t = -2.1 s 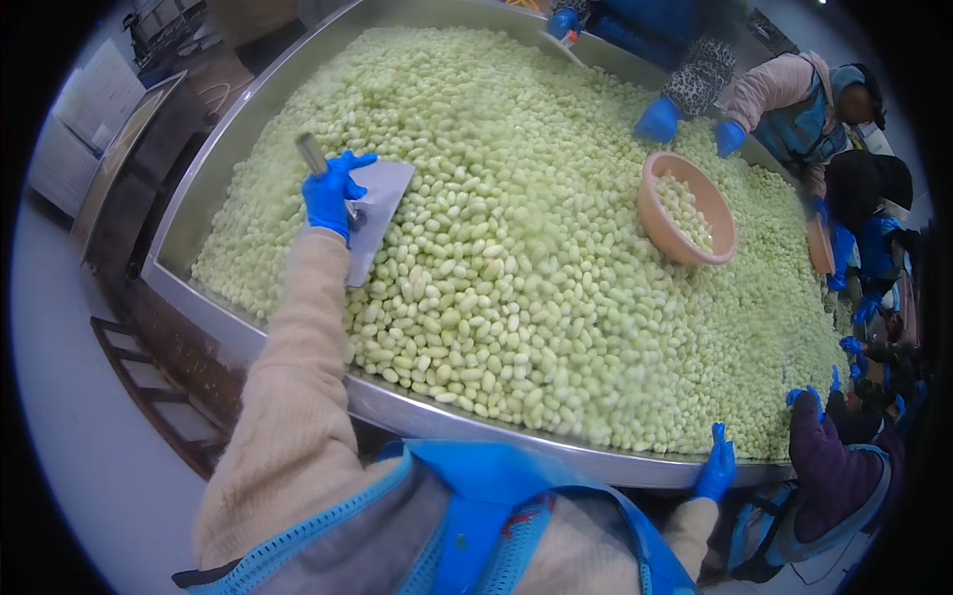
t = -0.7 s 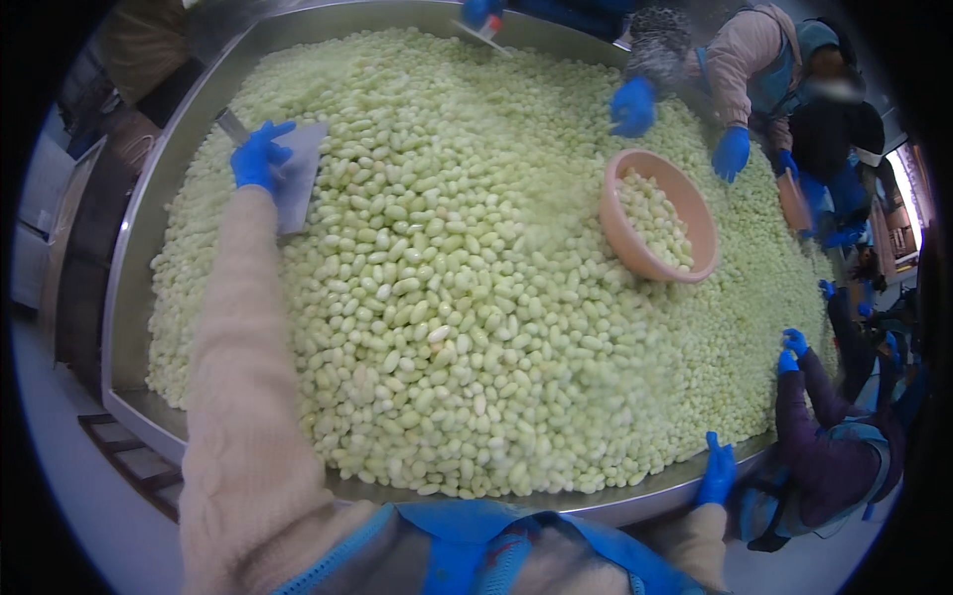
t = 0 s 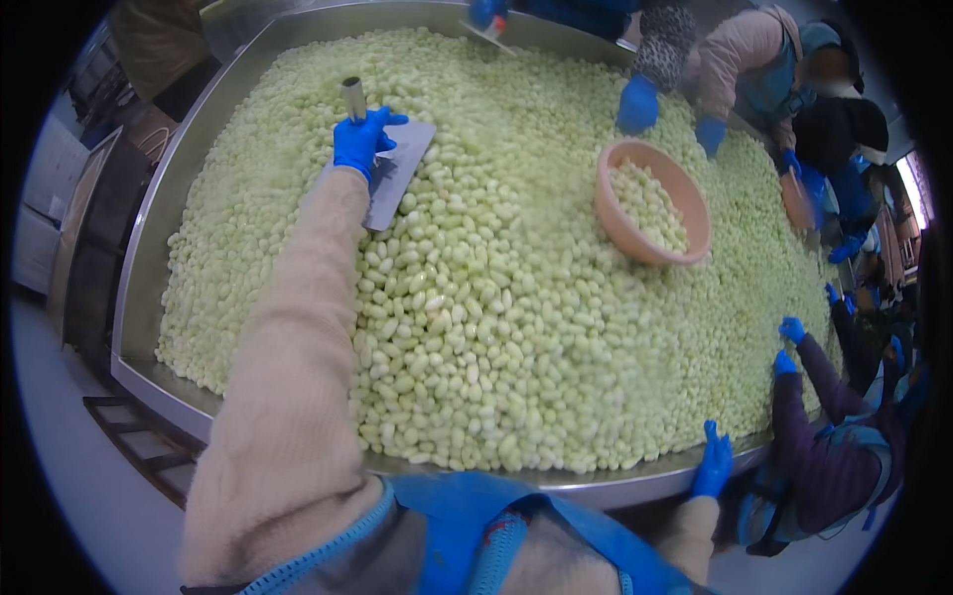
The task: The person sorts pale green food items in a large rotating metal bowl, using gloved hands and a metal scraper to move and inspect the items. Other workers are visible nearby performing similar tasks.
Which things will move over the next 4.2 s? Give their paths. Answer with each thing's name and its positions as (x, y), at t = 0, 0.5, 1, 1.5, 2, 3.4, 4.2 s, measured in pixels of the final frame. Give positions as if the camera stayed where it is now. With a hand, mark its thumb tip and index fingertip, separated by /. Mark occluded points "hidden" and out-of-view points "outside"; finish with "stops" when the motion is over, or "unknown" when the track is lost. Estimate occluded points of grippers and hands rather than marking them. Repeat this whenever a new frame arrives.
flat metal scraper with tube handle: (384, 173) (387, 334) (164, 174) (250, 222) (356, 180) (211, 322) (427, 241)
left hand: (378, 107)/(386, 117) (371, 278)/(391, 282) (126, 138)/(145, 133) (226, 181)/(237, 184) (292, 129)/(322, 126) (172, 299)/(179, 289) (407, 164)/(416, 171)

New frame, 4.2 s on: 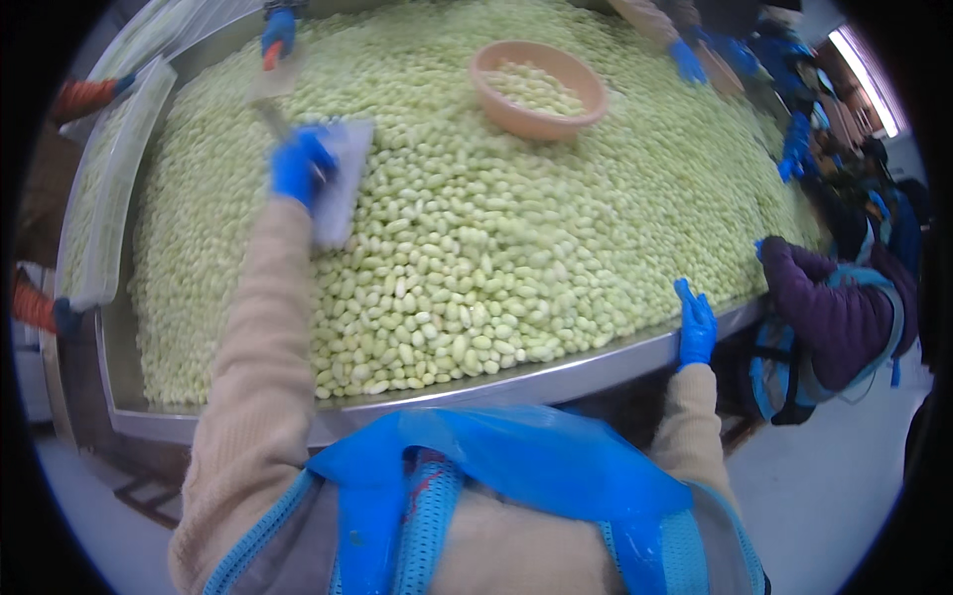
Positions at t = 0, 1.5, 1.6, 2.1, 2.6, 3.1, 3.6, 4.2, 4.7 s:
flat metal scraper with tube handle: (331, 178) (460, 242) stops
left hand: (300, 123)/(310, 126) (421, 266)/(397, 224) (437, 318)/(413, 277) (466, 325)/(461, 300) (476, 324)/(474, 298) (476, 345)/(472, 321) (469, 353)/(460, 329) (456, 357)/(449, 335) (455, 358)/(448, 336)
right hand: (687, 305)/(683, 288) (591, 246)/(585, 226) (576, 247)/(576, 233) (622, 237)/(611, 228) (592, 253)/(590, 211) (567, 257)/(549, 237) (674, 189)/(668, 161) (582, 288)/(565, 284) (652, 180)/(636, 164)

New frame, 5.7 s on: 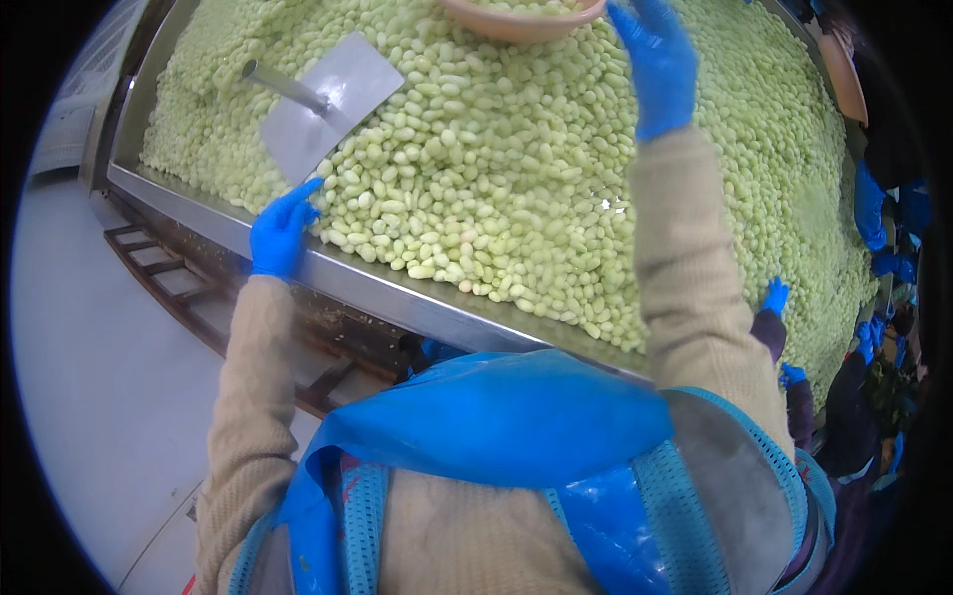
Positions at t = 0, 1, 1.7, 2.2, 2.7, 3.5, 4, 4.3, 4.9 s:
right hand: (595, 25)/outside (487, 156)/(469, 137) (480, 242)/(461, 215) (492, 16)/outside (507, 194)/(492, 169) (486, 154)/(474, 121) (610, 64)/(614, 39) (593, 113)/(592, 86) (499, 139)/(508, 136)

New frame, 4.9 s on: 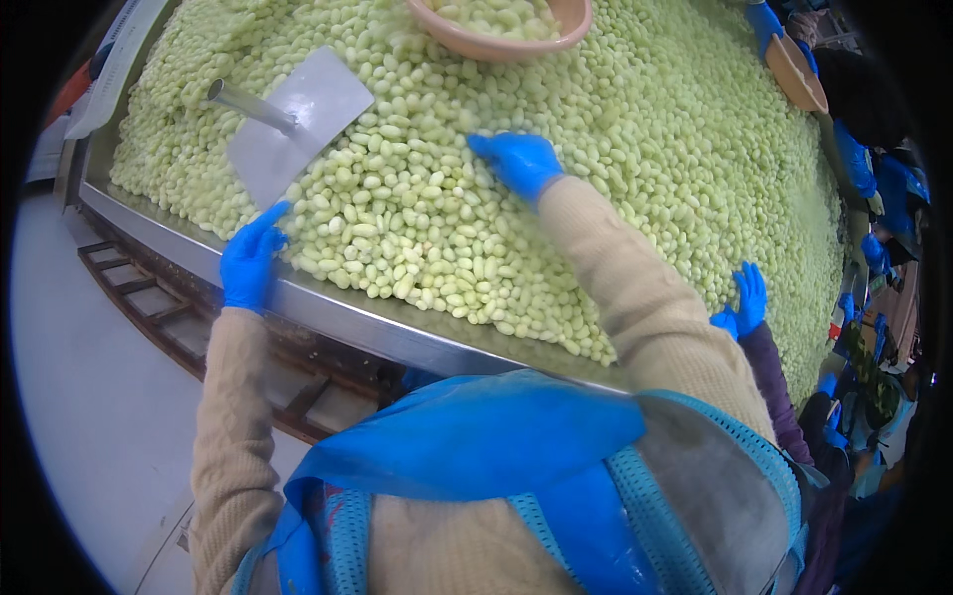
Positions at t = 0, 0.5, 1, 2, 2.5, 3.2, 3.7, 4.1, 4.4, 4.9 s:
flat metal scraper with tube handle: (295, 128) (295, 128) (295, 128) (295, 128) (295, 128) (295, 128) (312, 123) (281, 141) (284, 142) (226, 125)
left hand: (273, 230)/(277, 209) (274, 229)/(279, 207) (273, 229)/(278, 206) (279, 226)/(287, 206) (289, 221)/(297, 198) (311, 273)/(332, 253) (257, 248)/(271, 230) (177, 215)/(183, 197) (183, 208)/(186, 189) (159, 193)/(158, 176)
right hand: (469, 157)/(478, 152) (500, 195)/(490, 165) (502, 202)/(495, 193) (500, 203)/(504, 199) (503, 186)/(506, 182) (411, 157)/(433, 94) (287, 99)/(319, 56) (263, 108)/(277, 68) (265, 115)/(300, 73) (233, 66)/(261, 31)

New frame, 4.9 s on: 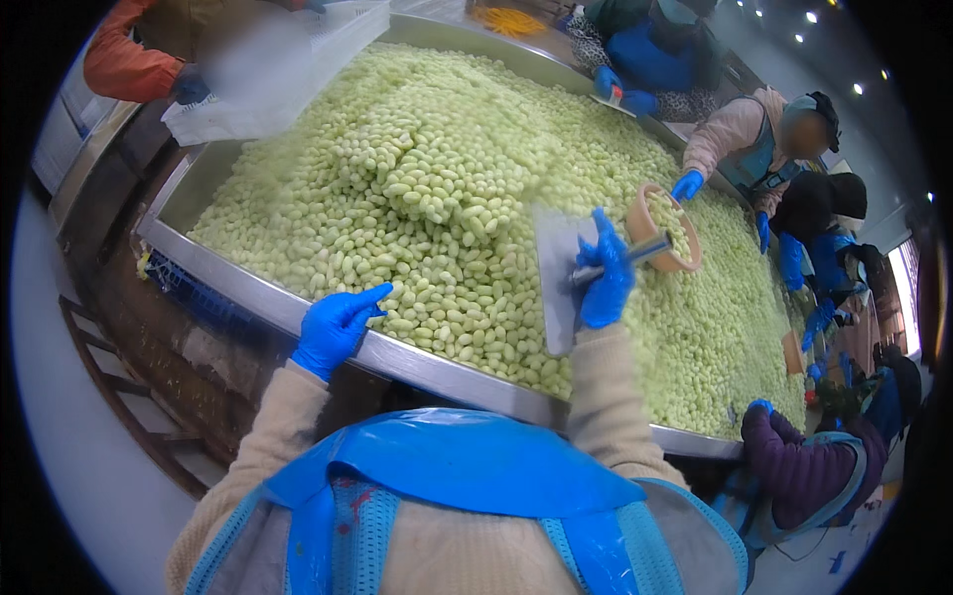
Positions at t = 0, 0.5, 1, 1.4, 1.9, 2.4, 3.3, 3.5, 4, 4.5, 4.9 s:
flat metal scraper with tube handle: (570, 278) (502, 263) (566, 186) (530, 263) (497, 270) (474, 254) (454, 156) (467, 193) (524, 66) (444, 154) (441, 157)
left hand: (368, 308)/(384, 287) (376, 324)/(396, 301) (374, 323)/(392, 301) (377, 324)/(395, 299) (376, 325)/(396, 300) (378, 328)/(396, 301) (377, 332)/(400, 303) (377, 333)/(399, 303) (377, 333)/(399, 303) stops
right hand: (604, 237)/(601, 215) (494, 226)/(490, 208) (584, 156)/(579, 131) (546, 216)/(540, 205) (493, 227)/(488, 216) (467, 227)/(458, 210) (481, 108)/(472, 107) (474, 166)/(474, 151) (563, 39)/(552, 42) (425, 114)/(420, 115) (419, 127)/(416, 129)

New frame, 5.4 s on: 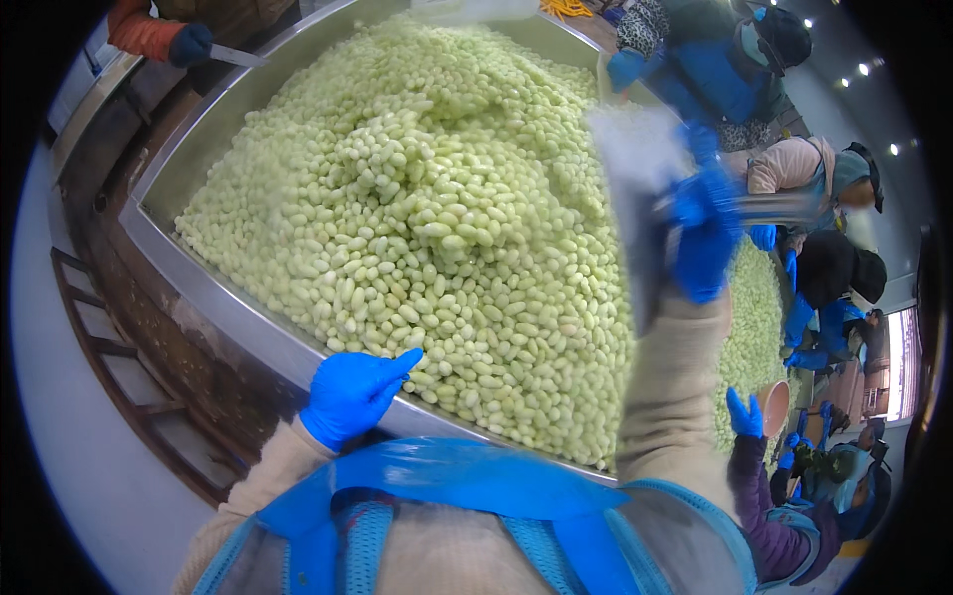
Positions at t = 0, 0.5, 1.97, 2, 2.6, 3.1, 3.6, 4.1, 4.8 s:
flat metal scraper with tube handle: (655, 213) (511, 227) (574, 369) (581, 368) (575, 144) (603, 239) (480, 276) (434, 96) (591, 69)
left hand: (401, 383)/(422, 353) (402, 390)/(424, 359) (421, 128)/(416, 100) (430, 136)/(426, 107) (348, 182)/(361, 166) (332, 204)/(351, 184) (311, 199)/(332, 179) (263, 209)/(268, 180) (283, 205)/(291, 178)
right hand: (692, 177)/(676, 160) (511, 183)/(507, 175) (596, 357)/(588, 332) (605, 354)/(597, 329) (597, 135)/(589, 101) (651, 189)/(632, 181) (466, 222)/(456, 213) (437, 31)/(411, 17) (647, 21)/(617, 32)

